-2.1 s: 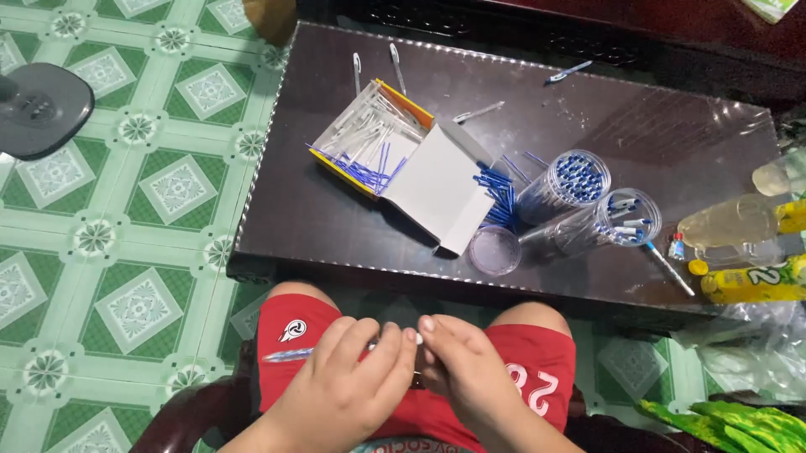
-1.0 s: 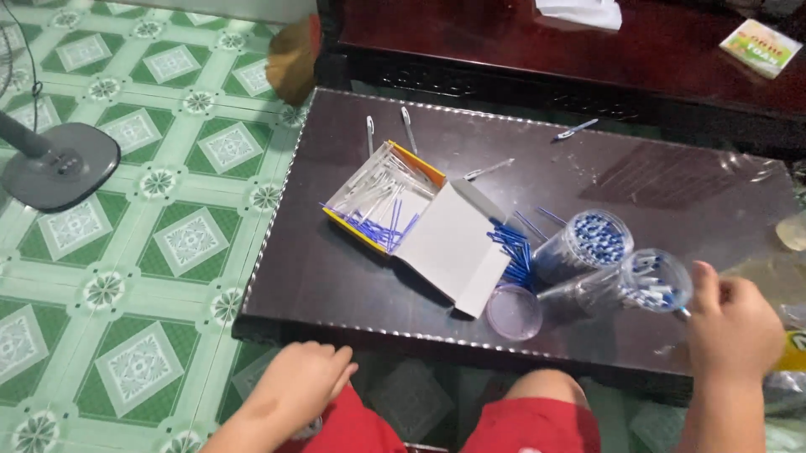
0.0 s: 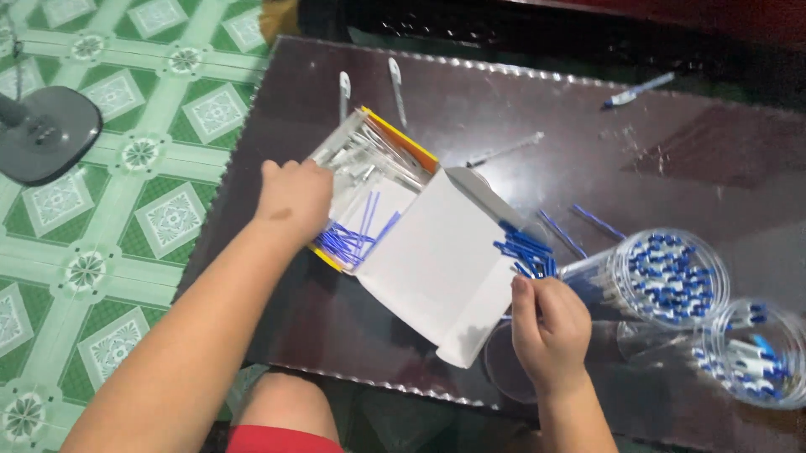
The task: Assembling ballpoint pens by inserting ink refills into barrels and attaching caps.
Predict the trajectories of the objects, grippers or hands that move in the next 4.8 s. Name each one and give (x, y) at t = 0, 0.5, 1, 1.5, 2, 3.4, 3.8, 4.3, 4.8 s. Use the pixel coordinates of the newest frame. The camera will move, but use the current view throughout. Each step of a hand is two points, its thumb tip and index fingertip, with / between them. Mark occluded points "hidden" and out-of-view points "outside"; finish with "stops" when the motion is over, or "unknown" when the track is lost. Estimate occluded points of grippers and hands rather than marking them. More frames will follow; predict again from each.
clear pen barrel with white clip: hidden hidden (442, 279) (461, 287) (473, 323) (476, 317) (480, 317) stops
small metal spring: hidden hidden hidden hidden hidden (509, 321) (520, 314) (526, 309) (526, 321)
left hand: (314, 203)/(322, 196) (293, 172)/(288, 163) (440, 277)/(462, 258) (455, 302)/(468, 283) (471, 337)/(477, 335) (492, 328)/(487, 303) (492, 329)/(494, 312) (490, 326)/(495, 311) (495, 325)/(501, 306)
right hand: (522, 284)/(521, 306) (646, 282)/(637, 254) (491, 321)/(495, 297) (482, 314)/(487, 302) (492, 314)/(498, 310) (515, 310)/(511, 325) (535, 318)/(525, 323) (529, 314)/(537, 330) (544, 323)/(532, 323)

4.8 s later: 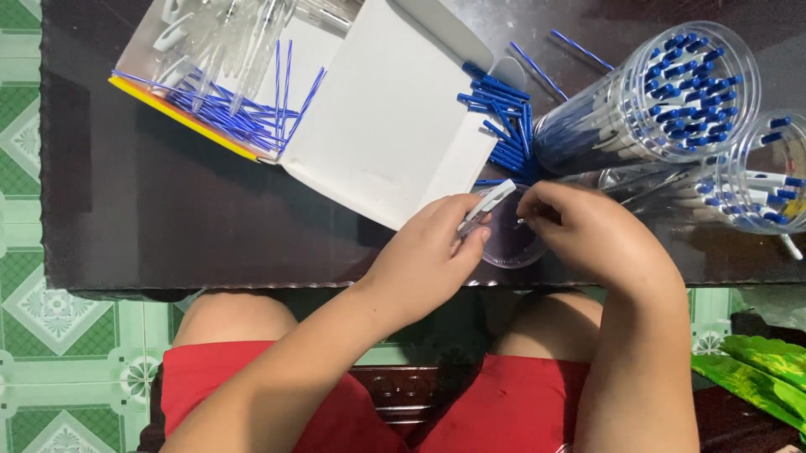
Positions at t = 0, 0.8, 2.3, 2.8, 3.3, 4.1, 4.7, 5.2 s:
clear pen barrel with white clip: (469, 223) (475, 217) (458, 201) (460, 208) (460, 201) (439, 195) (434, 191) (426, 214)
small metal spring: (520, 221) (505, 225) (495, 220) (497, 223) (491, 224) (499, 203) (477, 210) (456, 218)
left hand: (484, 230)/(491, 206) (491, 232)/(493, 203) (477, 214)/(483, 192) (479, 229)/(483, 200) (471, 219)/(482, 199) (464, 208)/(478, 222) (459, 208)/(461, 217) (433, 227)/(451, 242)
right hand: (541, 221)/(526, 223) (509, 229)/(497, 226) (505, 214)/(493, 213) (506, 219)/(492, 215) (503, 221)/(489, 229) (505, 203)/(499, 196) (508, 218)/(525, 192) (478, 210)/(467, 215)

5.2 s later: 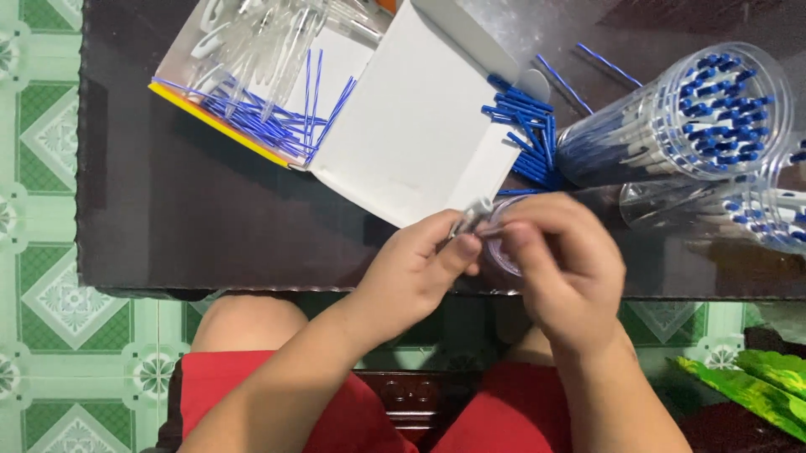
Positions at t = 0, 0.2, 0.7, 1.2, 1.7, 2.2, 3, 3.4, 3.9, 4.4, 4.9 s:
clear pen barrel with white clip: (463, 225) (451, 248) (417, 246) (397, 230) (186, 135) (235, 133) (407, 247) (404, 209) (398, 204) (393, 215) (388, 232)
small metal spring: (494, 230) (491, 226) (463, 238) hidden hidden hidden hidden hidden hidden hidden hidden
thin blue ink refill: (307, 99) (307, 99) (307, 99) (307, 99) (304, 94) (301, 88) (479, 210) hidden hidden hidden hidden
blue pen push cap: hidden hidden hidden hidden hidden hidden hidden hidden (502, 119) (449, 201) (453, 215)
left hand: (473, 239)/(484, 254) (460, 254)/(484, 258) (420, 257)/(453, 234) (393, 236)/(428, 225) (173, 138)/(217, 115) (228, 148)/(248, 118) (428, 241)/(453, 240) (404, 204)/(442, 198) (404, 200)/(438, 186) (405, 208)/(438, 195) (394, 237)/(441, 227)
right hand: (517, 224)/(505, 228) (515, 221)/(501, 224) (484, 236)/(476, 232) (456, 237)/(451, 178) (320, 100)/(320, 107) (341, 69)/(309, 48) (455, 248)/(460, 177) (513, 144)/(502, 131) (504, 129)/(502, 106) (455, 203)/(432, 188) (468, 214)/(441, 206)

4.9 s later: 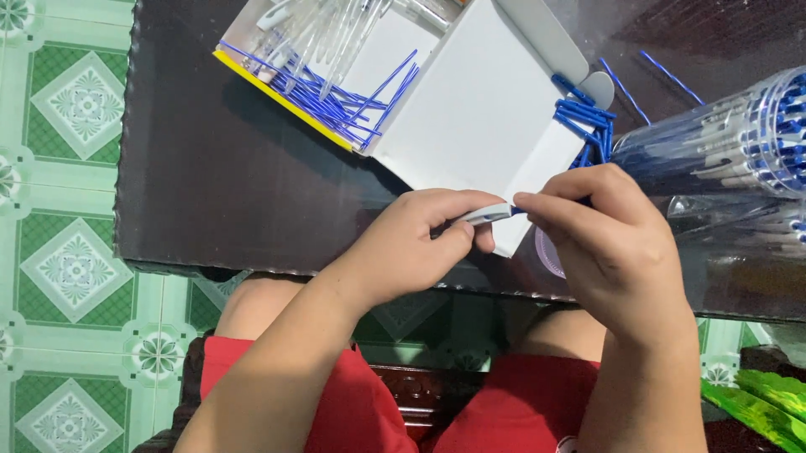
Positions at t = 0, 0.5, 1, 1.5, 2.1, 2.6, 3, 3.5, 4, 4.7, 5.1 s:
clear pen barrel with white clip: (456, 221) (467, 227) (465, 228) (464, 242) (471, 232) (474, 241) (475, 234) (474, 233) (467, 229) (482, 221) (479, 222)
blue pen push cap: (533, 208) (537, 209) (542, 215) (542, 228) (555, 216) (526, 234) (523, 227) (535, 217) (525, 214) (534, 209) (535, 207)
left hand: (464, 227)/(512, 220) (474, 234)/(516, 236) (479, 242)/(525, 219) (479, 248)/(517, 216) (477, 239)/(498, 242) (487, 254)/(482, 259) (484, 252)/(482, 242) (470, 246)/(502, 237) (465, 242)/(489, 241) (467, 243)/(505, 213) (462, 234)/(505, 205)
right hand: (549, 208)/(520, 198) (547, 212)/(527, 194) (553, 209)/(540, 201) (551, 225)/(530, 211) (579, 210)/(569, 203) (541, 235)/(522, 205) (562, 234)/(512, 217) (558, 217)/(553, 208) (551, 207)/(546, 207) (554, 190)/(560, 230) (557, 189)/(556, 227)

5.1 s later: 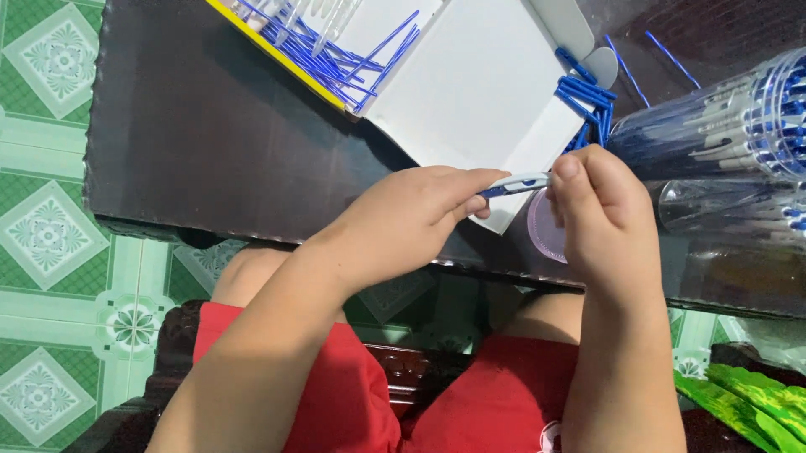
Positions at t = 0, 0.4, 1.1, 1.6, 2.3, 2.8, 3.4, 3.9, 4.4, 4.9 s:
clear pen barrel with white clip: (481, 193) (482, 218) (489, 202) (501, 226) (485, 219) (497, 206) (497, 219) (493, 221) (506, 218) (543, 217)
blue pen push cap: (540, 180) (545, 201) (554, 189) (570, 216) (544, 206) (551, 197) (565, 206) (552, 208) (568, 205) (634, 204)
left hand: (463, 203)/(510, 177) (480, 219)/(480, 260) (483, 219)/(506, 191) (465, 241)/(510, 208) (457, 235)/(484, 229) (451, 228)/(500, 185) (495, 233)/(508, 223) (487, 232)/(495, 230) (494, 237)/(506, 225) (509, 226)/(536, 225)
right hand: (565, 161)/(560, 202) (568, 195)/(562, 208) (574, 180)/(566, 193) (585, 220)/(578, 220) (565, 198)/(562, 223) (564, 182)/(583, 224) (588, 194)/(574, 168) (569, 187)/(545, 178) (592, 179)/(588, 156) (677, 182)/(701, 157)

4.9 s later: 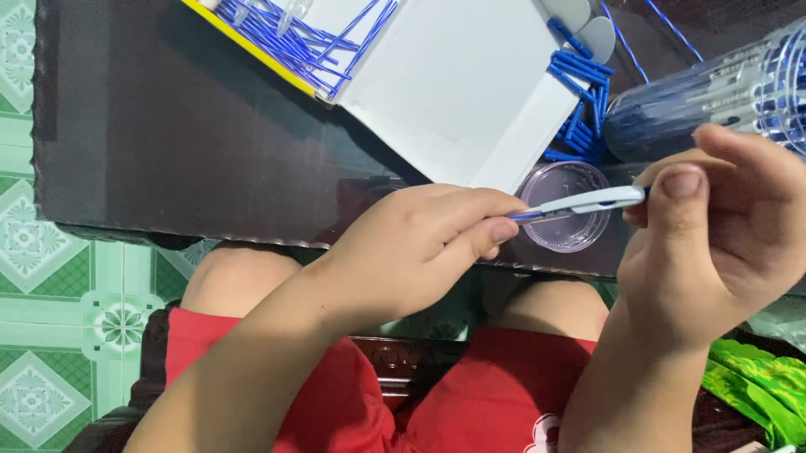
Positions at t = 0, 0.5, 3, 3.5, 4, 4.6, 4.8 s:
blue pen push cap: (636, 195) (605, 189) hidden hidden hidden hidden hidden
left hand: (498, 225)/(528, 220) (492, 221)/(519, 221) (422, 140)/(439, 156) (224, 29)/(236, 4) (301, 25)/(299, 30) (301, 19)/outside outside
right hand: (685, 171)/(711, 141) (646, 156)/(657, 144) unknown

